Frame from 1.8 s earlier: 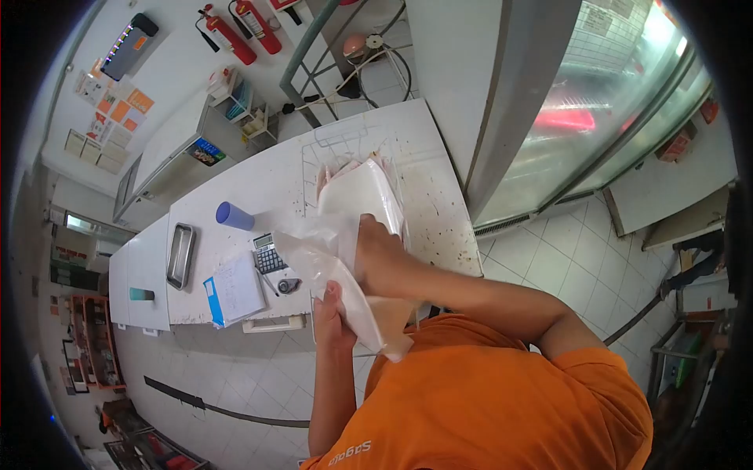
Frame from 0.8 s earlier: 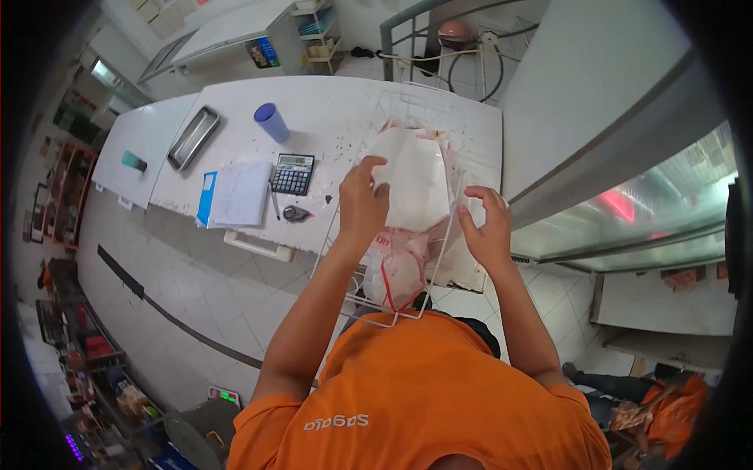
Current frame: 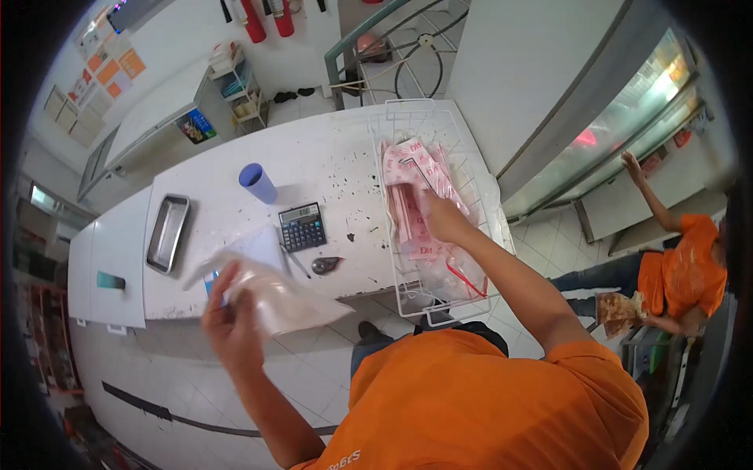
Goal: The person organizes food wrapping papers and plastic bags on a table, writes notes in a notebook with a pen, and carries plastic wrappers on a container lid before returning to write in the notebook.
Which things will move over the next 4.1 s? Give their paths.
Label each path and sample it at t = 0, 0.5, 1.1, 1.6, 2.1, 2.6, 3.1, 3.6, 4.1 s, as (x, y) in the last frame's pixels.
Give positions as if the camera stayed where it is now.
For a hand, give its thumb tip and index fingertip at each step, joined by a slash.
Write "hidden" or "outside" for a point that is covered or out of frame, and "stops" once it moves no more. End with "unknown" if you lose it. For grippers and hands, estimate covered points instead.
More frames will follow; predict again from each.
flat bagged pack of white wrapping paper: (273, 294) (336, 161) (340, 171) stops
flat pack of pink printed wrappers: (421, 182) (487, 206) hidden hidden hidden (289, 263) (303, 256) (301, 254) (302, 241)
bundle of pink printed wrapper packs: (402, 214) (402, 214) (402, 214) (402, 214) (402, 214) (395, 187) (399, 179) (369, 123) (260, 270)
left hand: (244, 292)/(233, 264) (312, 178)/(304, 158) unknown
right hand: (427, 217)/(425, 191) (494, 185)/(490, 160) (409, 196)/(406, 189) (459, 281)/(462, 279) (456, 266)/(453, 266) (400, 198)/(413, 195) (402, 207)/(415, 187) (360, 119)/(372, 93) (271, 272)/(276, 232)

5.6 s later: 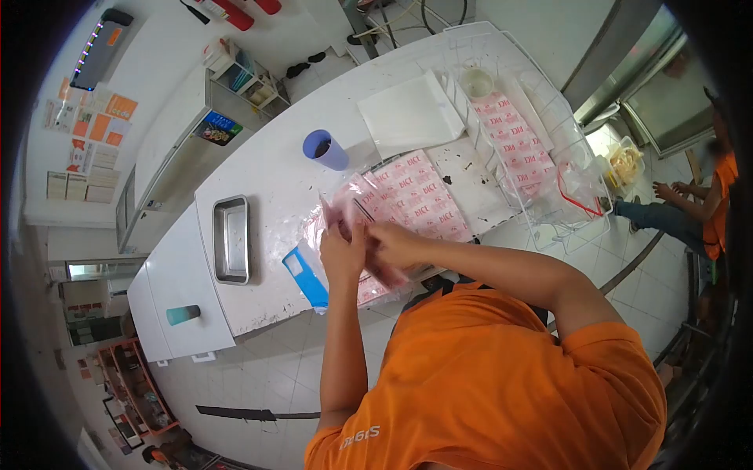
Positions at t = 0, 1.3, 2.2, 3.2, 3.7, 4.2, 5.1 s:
flat pack of pink printed wrappers: (414, 200) (414, 200) (406, 221) (390, 237) (381, 235) (363, 240) (315, 281)
bundle of pink printed wrapper packs: (359, 241) (365, 239) (345, 248) (358, 247) (353, 241) (345, 251) (300, 289)
narrow folded pack of pink printed wrappers: (513, 143) (513, 143) (513, 143) (501, 148) (511, 63) (436, 133) (348, 237)
left hand: (350, 233)/(341, 226) (346, 245)/(344, 217) (335, 247)/(332, 224) (359, 241)/(355, 229) (358, 246)/(349, 239) (347, 254)/(339, 250) (295, 301)/(256, 295)
right hand: (370, 257)/(360, 239) (381, 211)/(393, 205) (423, 195)/(435, 178) (509, 134)/(520, 122) (525, 52)/(504, 19) (417, 104)/(391, 115) (312, 236)/(309, 219)

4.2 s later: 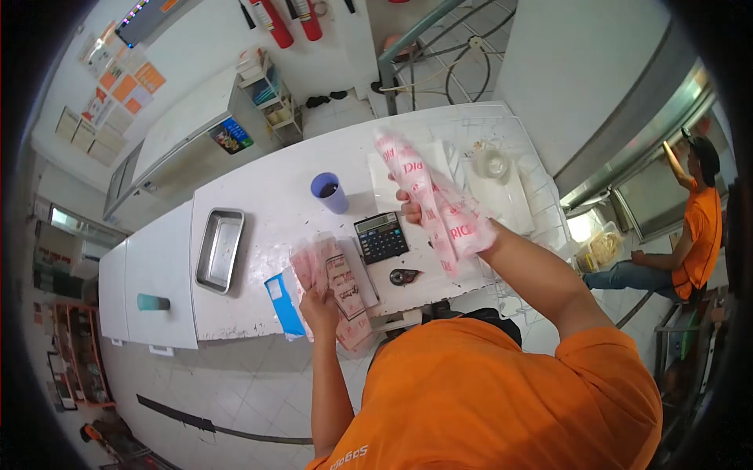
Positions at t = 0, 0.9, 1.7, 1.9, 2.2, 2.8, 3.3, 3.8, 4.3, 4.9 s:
flat pack of pink printed wrappers: (351, 282) (318, 301) hidden hidden hidden hidden hidden hidden hidden hidden
bundle of pink printed wrapper packs: (329, 288) (289, 309) (298, 297) (300, 300) (295, 300) (272, 300) stops
narrow folded pack of pink printed wrappers: (433, 202) (311, 283) (314, 307) (315, 299) (312, 310) hidden hidden hidden hidden hidden
blue ballpoint pen: hidden hidden hidden hidden hidden (370, 271) (347, 262) (352, 262) (345, 267) (329, 279)
left hand: (330, 291)/(323, 286) (268, 322)/(232, 307) (284, 312)/(270, 299) (288, 302)/(273, 290) (285, 300)/(275, 295) (310, 304)/(313, 287) (318, 308)/(313, 282) stops
right hand: (424, 176)/(401, 180) (304, 268)/(304, 252) (318, 279)/(328, 256) (310, 272)/(320, 269) (283, 288)/(292, 279) (374, 280)/(374, 267) (344, 260)/(339, 253) (334, 262)/(340, 260) (332, 263)/(337, 262) (328, 274)/(333, 270)

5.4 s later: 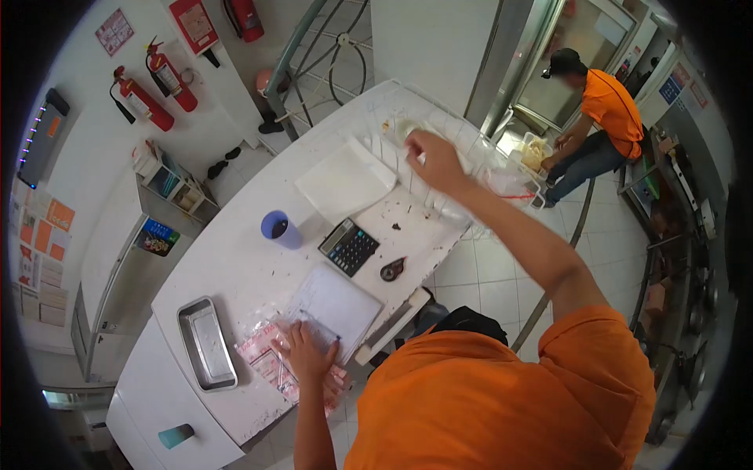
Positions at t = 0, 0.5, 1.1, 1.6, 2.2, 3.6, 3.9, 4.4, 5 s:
small clear round plastic container: (406, 132) (422, 125) (503, 185) hidden hidden (482, 224) (478, 214) (471, 205) (478, 192)
crumpled clear plastic bag: (457, 202) (457, 202) (457, 202) (457, 202) (477, 146) hidden hidden hidden hidden
clear zip bag with red seal: (512, 188) (512, 188) (512, 188) (512, 188) (512, 188) (487, 224) (489, 217) (487, 211) (490, 207)
right hand: (411, 160)/(405, 147) (426, 129)/(429, 126) (496, 178)/(511, 193) (454, 191)/(435, 166) (484, 135)/(475, 132) (492, 227)/(488, 218) (492, 216)/(494, 212) (475, 210)/(480, 209) (476, 201)/(474, 196)

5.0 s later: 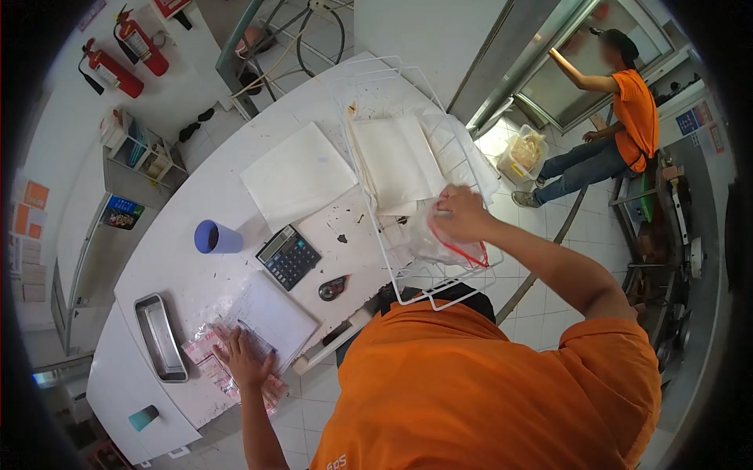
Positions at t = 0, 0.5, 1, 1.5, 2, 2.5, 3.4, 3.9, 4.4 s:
small clear round plastic container: (442, 216) (450, 221) (475, 140) (467, 150) (467, 161) stops
right hand: (436, 230)/(437, 221) (437, 186)/(435, 199) (482, 134)/(483, 137) (472, 133)/(490, 131) (382, 198)/(372, 169) (384, 191)/(390, 180) (386, 177)/(387, 174) (373, 181)/(383, 174) (395, 172)/(391, 169)

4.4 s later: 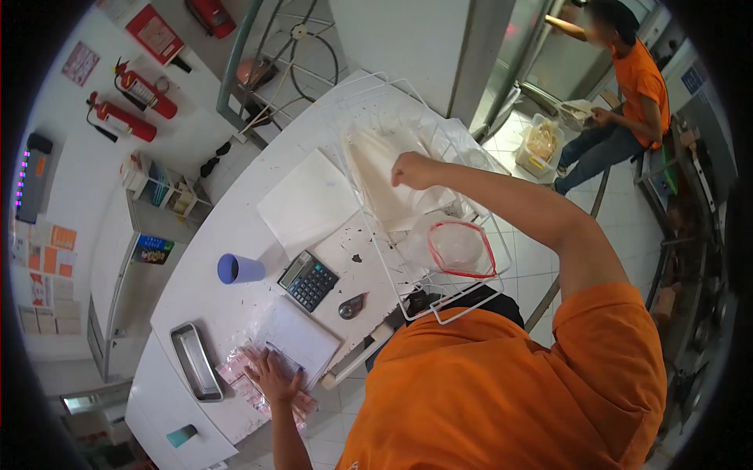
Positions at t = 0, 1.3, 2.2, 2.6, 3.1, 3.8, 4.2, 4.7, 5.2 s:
thick stack of bagged cream wrapping papers: (386, 176) (387, 175) (385, 174) (387, 175) (385, 175) (390, 172) (390, 151) (254, 391) (270, 417)
left hand: (301, 373)/(271, 354) (301, 372)/(273, 353) (295, 310)/(286, 307) (379, 214)/(366, 190) (388, 224)/(367, 218) (381, 219)/(376, 212) (345, 205)/(323, 203) (219, 331)/(238, 284) (230, 374)/(235, 340)
right hand: (397, 188)/(394, 185) (361, 208)/(382, 199) (371, 202)/(375, 188) (377, 188)/(367, 172) (362, 202)/(377, 198) (371, 193)/(383, 192) (388, 158)/(390, 142) (347, 469)/(343, 451) (293, 450)/(274, 425)

